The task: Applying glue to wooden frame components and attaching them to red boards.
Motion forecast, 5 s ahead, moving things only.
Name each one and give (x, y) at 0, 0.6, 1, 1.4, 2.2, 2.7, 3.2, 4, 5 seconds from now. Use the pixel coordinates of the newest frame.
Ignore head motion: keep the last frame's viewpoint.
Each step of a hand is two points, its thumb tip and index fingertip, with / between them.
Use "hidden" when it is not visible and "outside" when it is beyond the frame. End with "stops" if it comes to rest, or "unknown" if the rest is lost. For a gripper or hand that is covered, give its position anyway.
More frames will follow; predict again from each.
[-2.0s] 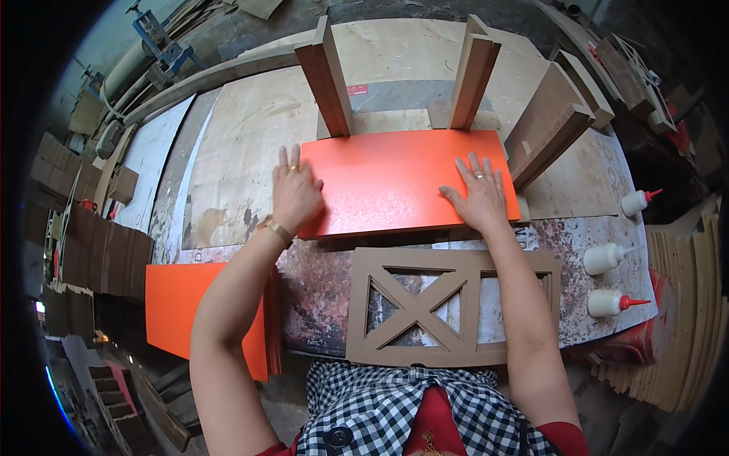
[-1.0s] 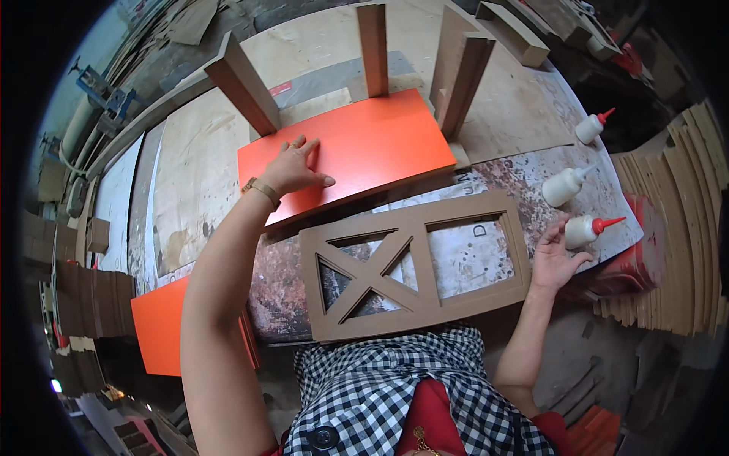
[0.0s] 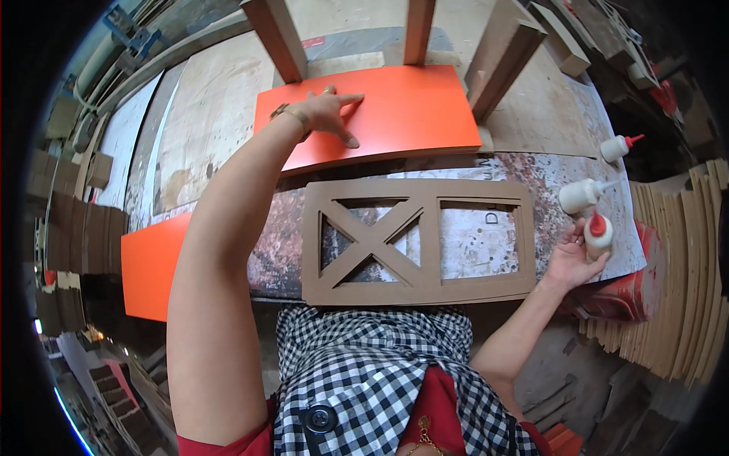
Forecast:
white glue bottle with red nozzle: (598, 234) (409, 158) (367, 162) (365, 164) (532, 192) (580, 207) (589, 220) (593, 298) (469, 273)
right hand: (605, 252)/(592, 222) (400, 175)/(429, 140) (355, 186)/(384, 141) (354, 190)/(380, 144) (523, 201)/(548, 184) (576, 211)/(595, 204) (585, 223)/(602, 215) (587, 304)/(609, 289) (459, 296)/(487, 250)

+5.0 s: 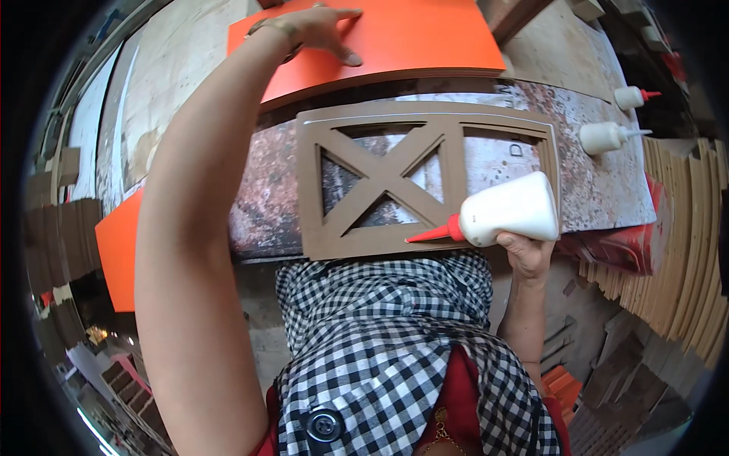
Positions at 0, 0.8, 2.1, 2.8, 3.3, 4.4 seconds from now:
white glue bottle with red nozzle: (505, 213) (373, 130) (527, 187) (554, 141) (530, 100) (560, 132)
left hand: (362, 62)/(370, 26) (377, 66)/(380, 20) (366, 64)/(369, 18) stops
right hand: (495, 240)/(522, 187) (367, 168)/(394, 93) (513, 215)/(551, 155) (549, 157)/(562, 129) (525, 115)/(538, 92) (583, 140)/(559, 116)

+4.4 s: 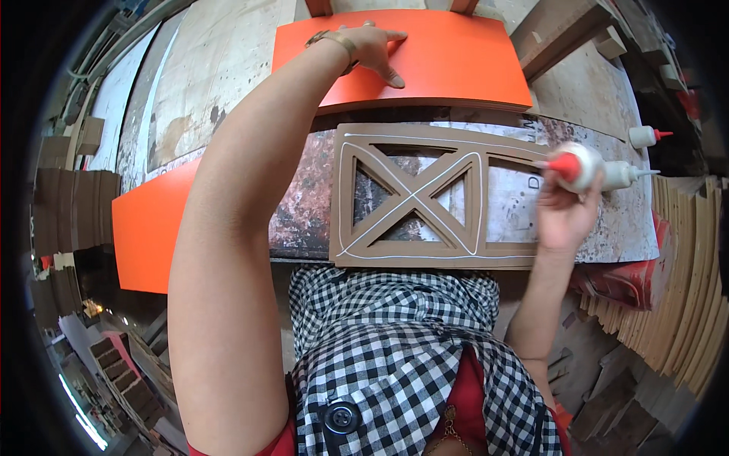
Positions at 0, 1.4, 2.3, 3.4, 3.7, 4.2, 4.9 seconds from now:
white glue bottle with red nozzle: (573, 166) (619, 218) stops
wooden frame with X brace: (470, 197) (567, 108) (368, 43) (401, 59) (397, 65) (404, 54) (404, 53)
left hand: (398, 86)/(400, 39) (600, 213)/(601, 184) (176, 64)/(199, 47) (295, 79)/(268, 74) (308, 87)/(270, 70) (169, 109)/(160, 110) (125, 242)/(121, 235)
right hand: (593, 176)/(573, 151) (568, 203)/(566, 170) (456, 58)/(455, 55) (455, 47)/(470, 40) unknown

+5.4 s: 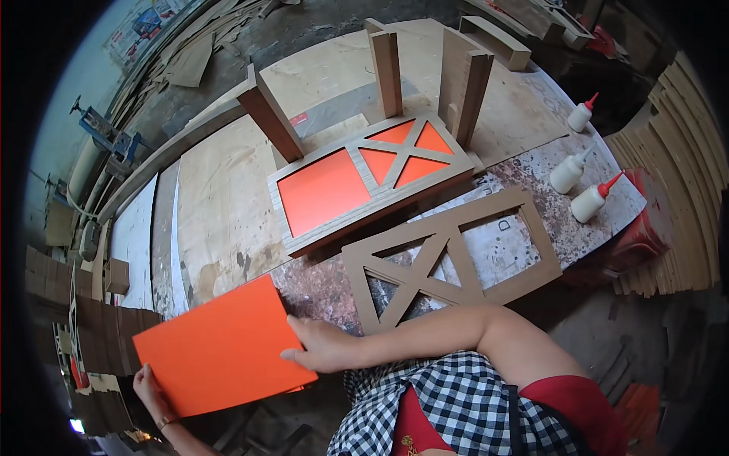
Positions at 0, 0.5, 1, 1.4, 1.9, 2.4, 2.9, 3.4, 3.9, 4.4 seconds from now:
glossy orange-red board: (222, 350) (331, 198) (359, 173) (363, 177) (364, 178) (362, 178) (365, 175) stops
left hand: (154, 363)/(148, 359) (234, 239)/(233, 223) (269, 208)/(261, 198) (281, 207)/(266, 201) (289, 206)/(269, 200) (285, 210)/(280, 210) (285, 211)/(282, 220) (299, 199)/(289, 188) (342, 194)/(310, 184) (344, 193)/(311, 184)
right hand: (292, 352)/(293, 325) (422, 157)/(437, 145) (425, 158)/(436, 138) (406, 170)/(422, 146) (406, 171)/(422, 145) unknown

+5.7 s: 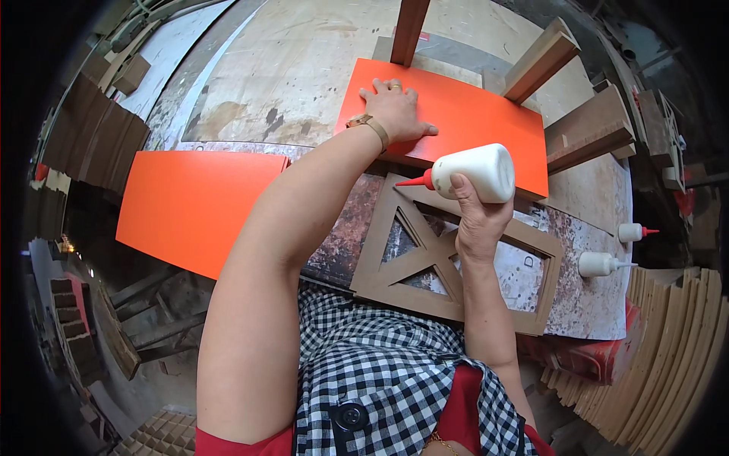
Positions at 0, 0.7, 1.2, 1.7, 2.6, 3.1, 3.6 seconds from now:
white glue bottle with red nozzle: (470, 174) (509, 199) (576, 254) (605, 281) (595, 331) (587, 344) (559, 322)
left hand: (432, 129)/(404, 99) (430, 128)/(403, 99) (424, 129)/(397, 100) (420, 126)/(396, 92) stops
right hand: (454, 180)/(487, 164) (500, 198)/(525, 191) (573, 248)/(584, 249) (606, 277)/(612, 282) (593, 330)/(600, 329) (584, 345)/(594, 341) (553, 325)/(566, 315)

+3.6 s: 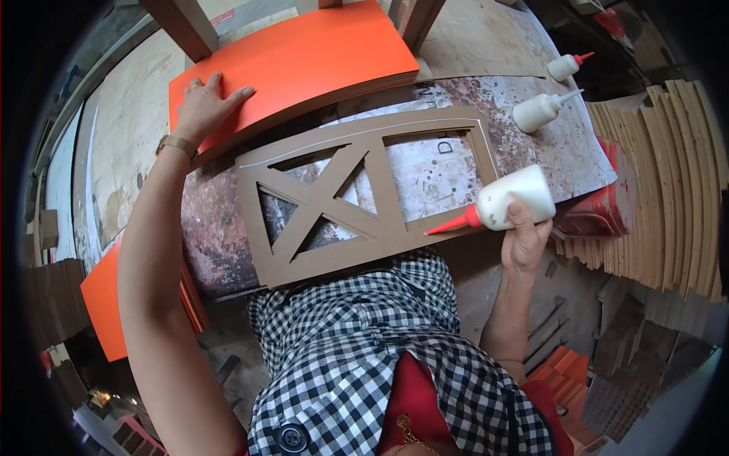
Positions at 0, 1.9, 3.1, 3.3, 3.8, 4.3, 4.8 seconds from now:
white glue bottle with red nozzle: (513, 199) hidden (472, 145) (462, 113) (429, 84) (325, 157) (397, 136)

